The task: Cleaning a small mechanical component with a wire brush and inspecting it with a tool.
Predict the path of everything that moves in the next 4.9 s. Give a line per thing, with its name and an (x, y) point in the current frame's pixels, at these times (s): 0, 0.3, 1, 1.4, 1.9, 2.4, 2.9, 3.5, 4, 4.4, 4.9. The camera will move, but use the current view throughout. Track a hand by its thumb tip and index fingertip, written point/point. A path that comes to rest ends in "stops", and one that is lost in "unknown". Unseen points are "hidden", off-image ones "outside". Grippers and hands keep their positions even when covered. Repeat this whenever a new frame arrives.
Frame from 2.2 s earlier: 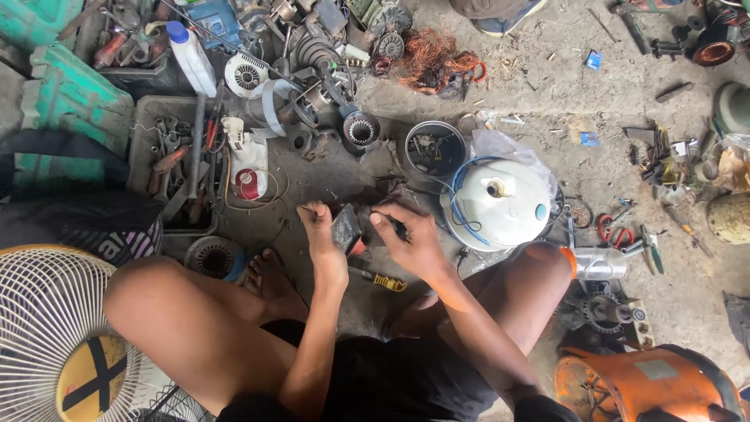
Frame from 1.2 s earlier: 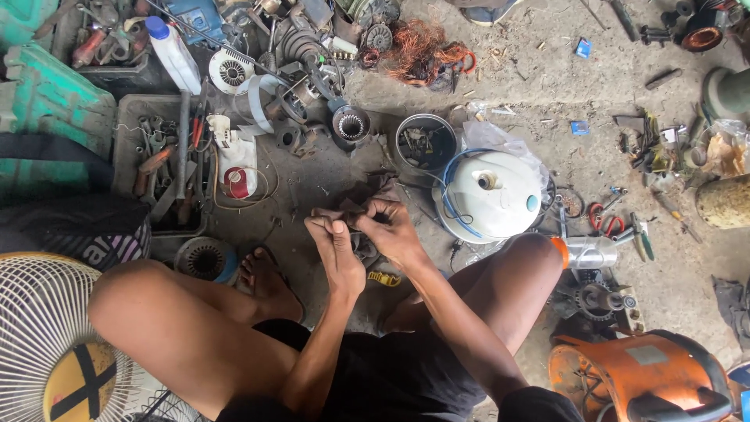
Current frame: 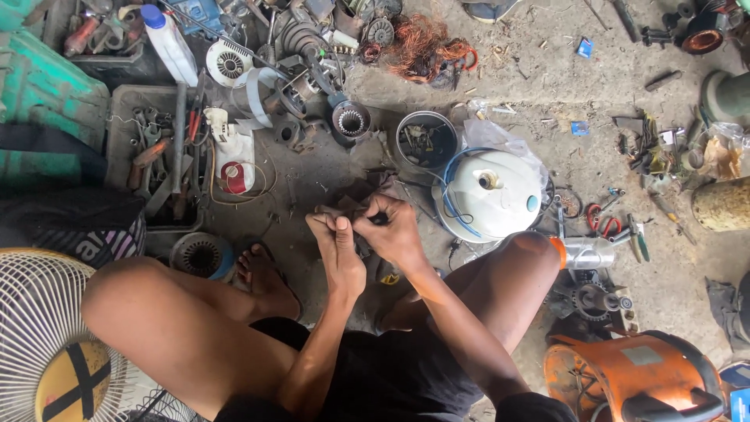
small square metal component: (349, 225) (351, 219) (340, 223) (352, 233) (330, 211) (328, 206) (321, 207) (316, 206) (326, 208) (350, 203) (326, 201)
yellow-handled wire brush: (384, 278) (384, 278) (384, 278) (384, 278) (384, 278) (384, 278) (388, 255) (502, 192) (353, 196) (389, 176) (392, 185)
small dark hand tool: (377, 218) (374, 226) (412, 208) (381, 227) (408, 238) (395, 250) stops
left hand: (340, 217)/(341, 231) (340, 218)/(338, 231) (300, 192)/(322, 194) (305, 196)/(336, 205) (346, 204)/(327, 196) (336, 194)/(319, 193) (330, 195)/(318, 193) (324, 196)/(313, 184) (287, 188)/(318, 175) (359, 203)/(366, 197) (323, 199)/(336, 200)
right hand: (360, 219)/(368, 225) (366, 223)/(370, 230) (395, 212)/(396, 217) (367, 222)/(367, 216) (403, 217)/(404, 215) (371, 261)/(375, 250) (371, 273)/(375, 255) (415, 221)/(418, 221) (374, 233)/(385, 228) (371, 224)/(385, 222) (365, 228)/(378, 228)

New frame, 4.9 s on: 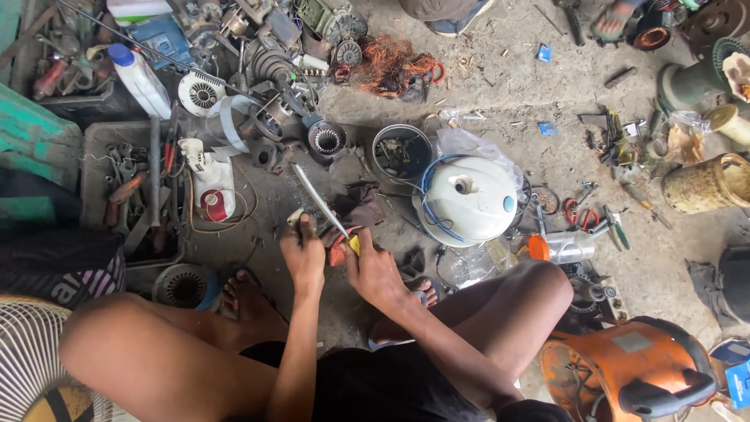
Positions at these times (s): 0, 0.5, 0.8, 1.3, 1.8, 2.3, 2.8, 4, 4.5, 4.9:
small square metal component: (304, 224) (299, 224) (322, 222) (296, 230) (270, 244) (254, 261) (175, 200) (230, 210) (216, 218) (221, 222)
yellow-handled wire brush: (328, 212) (410, 189) (416, 182) hidden hidden hidden (125, 252) (90, 227) (61, 241) (54, 227)
left hand: (301, 222)/(314, 221) (306, 218)/(313, 216) (325, 224)/(335, 231) (304, 220)/(312, 220) (270, 234)/(288, 236) (248, 253)/(265, 251) (174, 191)/(175, 180) (225, 211)/(214, 224) (211, 221)/(202, 234) (212, 223)/(198, 242)
right hand: (343, 247)/(356, 245) (341, 247)/(356, 244) (349, 239)/(362, 234) (338, 255)/(353, 249) (317, 266)/(330, 251) (290, 255)/(300, 254) (294, 188)/(300, 166) (276, 198)/(313, 170) (269, 210)/(305, 184) (268, 216)/(309, 184)

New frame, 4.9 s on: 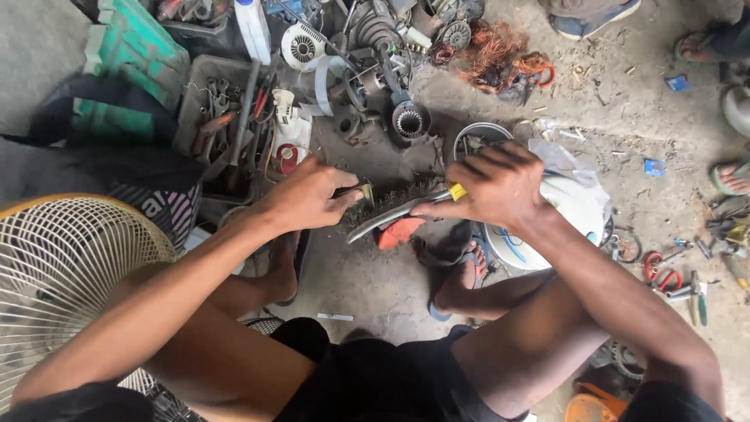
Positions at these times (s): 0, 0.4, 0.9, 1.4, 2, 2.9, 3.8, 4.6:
small square metal component: (361, 193) (359, 177) (348, 175) (361, 163) (347, 157) (345, 155) (333, 148) (328, 154)
yellow-handled wire brush: (407, 207) (419, 195) (426, 180) (412, 193) (410, 186) (400, 195) (403, 187) (403, 170)
left hand: (352, 191)/(336, 206) (350, 176)/(331, 192) (338, 165)/(328, 184) (351, 167)/(340, 184) (339, 151)/(324, 176) (330, 148)/(321, 172) (321, 142)/(330, 155) (315, 143)/(316, 168)
right hand: (413, 203)/(464, 183) (436, 199)/(488, 186) (441, 187)/(493, 174) (425, 198)/(477, 187) (435, 192)/(485, 187) (424, 205)/(465, 204) (428, 199)/(466, 200) (431, 187)/(469, 186)

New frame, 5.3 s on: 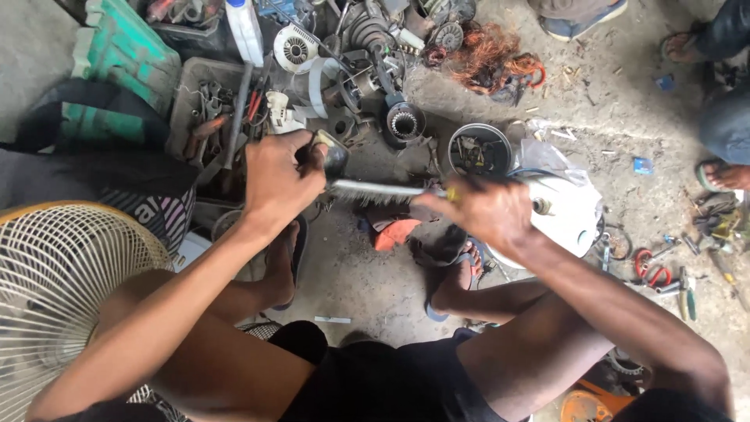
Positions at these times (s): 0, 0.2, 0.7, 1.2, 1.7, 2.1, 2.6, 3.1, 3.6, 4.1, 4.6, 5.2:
yellow-handled wire brush: (396, 191) (406, 164) (409, 152) (397, 188) (395, 198) (396, 187) (392, 192) (403, 160) (397, 185) (393, 197) (411, 172) (408, 172)
left hand: (316, 145)/(318, 165) (313, 144)/(318, 167) (317, 143)/(317, 169) (319, 157)/(307, 135) (315, 145)/(314, 169) (311, 145)/(312, 169) (318, 150)/(313, 178) (316, 149)/(316, 176) (315, 153)/(311, 178) (316, 162)/(311, 142) (323, 151)/(330, 173) (319, 151)/(324, 170)
right hand: (426, 192)/(458, 186) (431, 181)/(468, 173) (438, 164)/(475, 160) (420, 201)/(454, 196) (425, 201)/(461, 199) (422, 202)/(461, 197) (417, 202)/(454, 199) (427, 174)/(465, 171) (419, 199)/(457, 194) (418, 206)/(454, 206) (434, 193)/(470, 184) (432, 192)/(470, 186)

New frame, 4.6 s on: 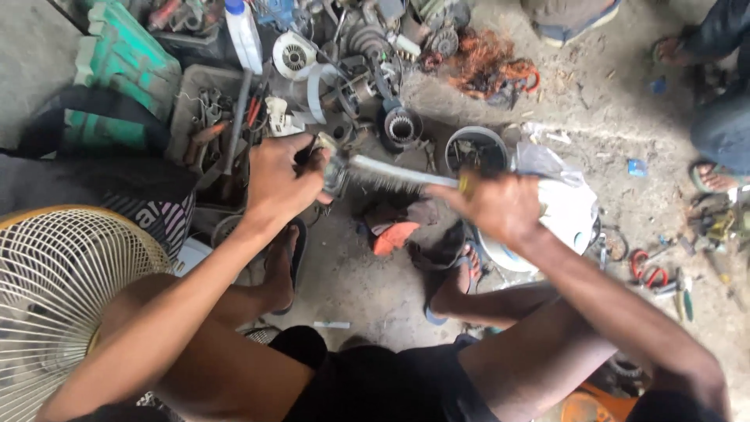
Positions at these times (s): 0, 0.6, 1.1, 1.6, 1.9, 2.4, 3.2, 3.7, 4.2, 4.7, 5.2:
small square metal component: (329, 164) (327, 165) (332, 167) (329, 165) (329, 167) (347, 173) (381, 193) (391, 191) (382, 191) (378, 195) (374, 193)
yellow-handled wire brush: (410, 176) (407, 176) (412, 170) (395, 199) (403, 181) (436, 174) (402, 231) (386, 248) (400, 226) (387, 255) (395, 229)
left hand: (324, 156)/(331, 177) (320, 155)/(325, 174) (319, 154)/(321, 177) (319, 161)/(316, 180) (319, 159)/(316, 181) (337, 168)/(343, 181) (372, 186)/(383, 180) (378, 187)/(391, 187) (371, 178)/(375, 196) (365, 183)/(367, 201) (363, 184)/(374, 198)
right hand: (433, 197)/(469, 187) (431, 196)/(469, 190) (438, 188)/(478, 188) (420, 214)/(458, 207) (429, 197)/(467, 192) (464, 182)/(495, 181) (417, 230)/(402, 184) (403, 253)/(395, 205) (414, 233)/(402, 190) (409, 254)/(391, 211) (416, 234)/(391, 191)

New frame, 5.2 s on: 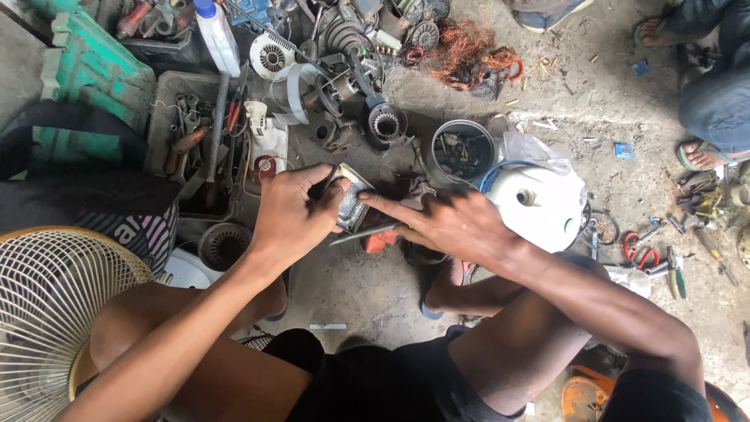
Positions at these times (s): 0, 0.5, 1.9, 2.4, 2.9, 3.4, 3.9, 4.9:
small square metal component: (348, 197) (352, 203) (307, 169) (315, 163) (310, 159) (308, 167) stops
yellow-handled wire brush: (374, 231) (367, 260) (422, 175) (383, 197) (377, 194) (385, 177) (371, 205) (376, 195)
left hand: (337, 188)/(349, 202) (347, 195)/(352, 195) (302, 171)/(302, 147) (306, 160)/(313, 158) (300, 157)/(307, 157) (299, 156)/(310, 158) (294, 159)/(305, 152) (297, 159)/(308, 158)
right hand: (396, 234)/(366, 193) (388, 258)/(368, 207) (455, 184)/(448, 159) (432, 199)/(405, 190) (423, 194)/(396, 189) (434, 190)/(419, 182) (411, 210)/(391, 196) (427, 209)/(399, 194)

